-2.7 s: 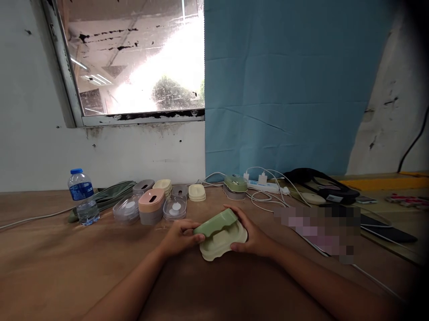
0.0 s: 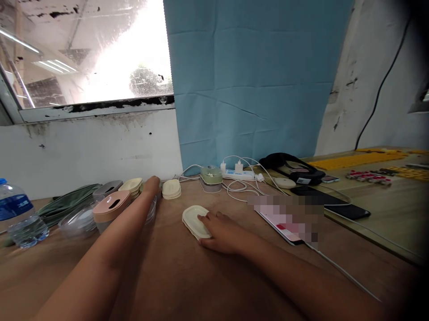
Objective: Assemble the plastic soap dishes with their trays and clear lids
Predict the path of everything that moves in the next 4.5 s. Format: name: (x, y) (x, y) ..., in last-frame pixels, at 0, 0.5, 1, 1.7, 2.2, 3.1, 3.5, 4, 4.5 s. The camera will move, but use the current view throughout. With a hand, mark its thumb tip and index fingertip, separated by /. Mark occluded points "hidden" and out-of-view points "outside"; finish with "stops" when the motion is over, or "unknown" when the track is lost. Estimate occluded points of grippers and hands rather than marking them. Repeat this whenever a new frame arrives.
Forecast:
green slotted soap dish: hidden hidden hidden (160, 185) (160, 186) (151, 187) stops
cream oval tray: (196, 221) (196, 221) (196, 222) (196, 221) (195, 222) (184, 218) (166, 185) (161, 190) hidden
right hand: (201, 243)/(198, 217) (201, 243)/(198, 216) (201, 242)/(198, 216) (202, 243)/(198, 217) (202, 243)/(198, 217) (196, 230)/(194, 227) (171, 193)/(173, 188) (160, 190)/(160, 185) (155, 191)/(154, 187)

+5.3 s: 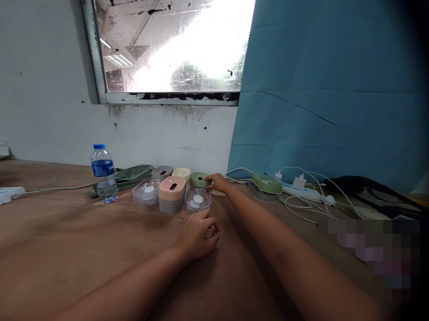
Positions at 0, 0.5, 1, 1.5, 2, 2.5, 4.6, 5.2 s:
green slotted soap dish: (267, 184) (267, 184) (263, 183) (254, 197) (239, 254) (245, 257) stops
clear lid with round sticker: (267, 179) (267, 179) (263, 179) (255, 190) (237, 241) (242, 231) (198, 199) (203, 198)
left hand: (213, 234)/(218, 234) (213, 233)/(218, 234) (211, 232)/(217, 233) (215, 230)/(223, 226) (226, 268)/(227, 222) (226, 256)/(222, 217) (192, 206)/(197, 203) (200, 216)/(210, 209)

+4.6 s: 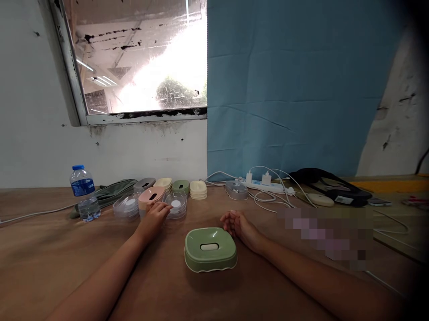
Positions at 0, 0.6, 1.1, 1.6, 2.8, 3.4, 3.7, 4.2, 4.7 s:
green slotted soap dish: (210, 249) (210, 249) (210, 249) (211, 248) (211, 242) (211, 242) (210, 237) (210, 230) (220, 204)
cream oval tray: (210, 249) (210, 249) (210, 249) (211, 247) (211, 244) (211, 258) (211, 250) stops
left hand: (168, 211)/(173, 208) (174, 219)/(182, 212) (191, 254)/(200, 245) (196, 277)/(212, 251) (199, 260)/(207, 246) (199, 257)/(206, 245) (196, 244)/(202, 236) (190, 230)/(194, 226) (188, 232)/(192, 231)
right hand: (229, 210)/(222, 221) (226, 213)/(220, 225) (222, 220)/(220, 227) (220, 227)/(219, 228) (224, 263)/(211, 231) (225, 270)/(211, 233) (226, 260)/(215, 232) (227, 234)/(221, 227) (230, 208)/(237, 206)

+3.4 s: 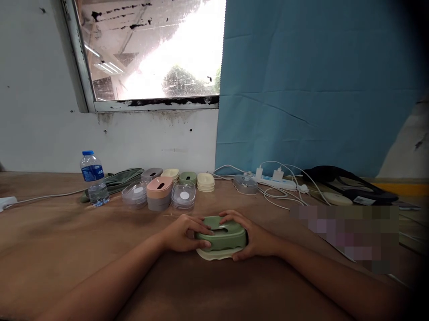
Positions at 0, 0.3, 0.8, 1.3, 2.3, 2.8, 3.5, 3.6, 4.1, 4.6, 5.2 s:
green slotted soap dish: (221, 235) (220, 230) (221, 222) (230, 197) (227, 200) (232, 193) (190, 171) (190, 171) (190, 173) (192, 176) (188, 174)
cream oval tray: (220, 250) (220, 243) (220, 243) (220, 243) (220, 243) (220, 243) (220, 243) (220, 243) (220, 243) (221, 240) (229, 202)
left hand: (210, 249)/(216, 237) (207, 235)/(212, 227) (200, 221)/(205, 217) (198, 223)/(202, 222) (209, 227)/(219, 221) (229, 208)/(237, 204) (190, 177)/(191, 174) (189, 177)/(191, 175) (188, 179)/(190, 177) (191, 176)/(197, 171) (181, 210)/(189, 203)
right hand: (235, 263)/(221, 226) (236, 253)/(225, 225) (238, 228)/(233, 220) (243, 202)/(249, 200) (233, 223)/(229, 213) (236, 213)/(233, 203) (239, 218)/(238, 218) (239, 218)/(237, 218) (239, 219)/(237, 219) (244, 231)/(238, 235) (240, 213)/(237, 211)

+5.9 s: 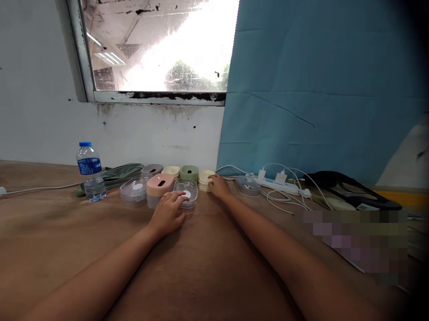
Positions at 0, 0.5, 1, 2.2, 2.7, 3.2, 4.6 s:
grey slotted soap dish: (248, 187) (245, 187) (230, 236) (247, 250) (247, 250) (247, 250) (242, 238)
clear lid with round sticker: (248, 182) (245, 183) (229, 226) (241, 223) (191, 187) (187, 190) (189, 189)
cream oval tray: hidden hidden (232, 236) (239, 246) (239, 246) (239, 246) (238, 237)
left hand: (181, 211)/(190, 201) (182, 212)/(192, 203) (205, 242)/(213, 215) (218, 247)/(230, 249) (186, 205)/(194, 199) (185, 205)/(193, 195) (209, 253)/(220, 240)
right hand: (208, 180)/(209, 176) (243, 188)/(246, 183) (236, 249)/(237, 229) (255, 209)/(257, 199) (250, 220)/(240, 210) (248, 243)/(233, 223) (249, 256)/(239, 210)

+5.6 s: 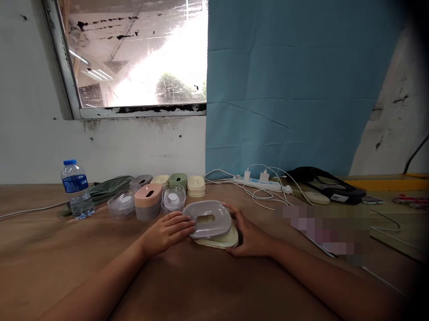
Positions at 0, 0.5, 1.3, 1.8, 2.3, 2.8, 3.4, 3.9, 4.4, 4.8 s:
grey slotted soap dish: (207, 219) (204, 219) (201, 203) (196, 199) (196, 203) stops
cream oval tray: (220, 237) (227, 215) (196, 178) stops
left hand: (188, 239)/(197, 229) (190, 241)/(196, 229) (211, 217)/(206, 214) (208, 212)/(204, 207) (187, 232)/(183, 238) (174, 224)/(168, 233) (174, 223)/(167, 232) (173, 222)/(166, 234) (167, 227)/(165, 231) (172, 225)/(165, 230)
right hand: (229, 249)/(223, 203) (235, 231)/(230, 221) (198, 182)/(197, 178) (197, 184)/(197, 178) (231, 235)/(235, 233) (240, 212)/(250, 217) (243, 204)/(239, 207) (243, 204)/(241, 209) (237, 212)/(245, 217) (194, 187)/(194, 183)

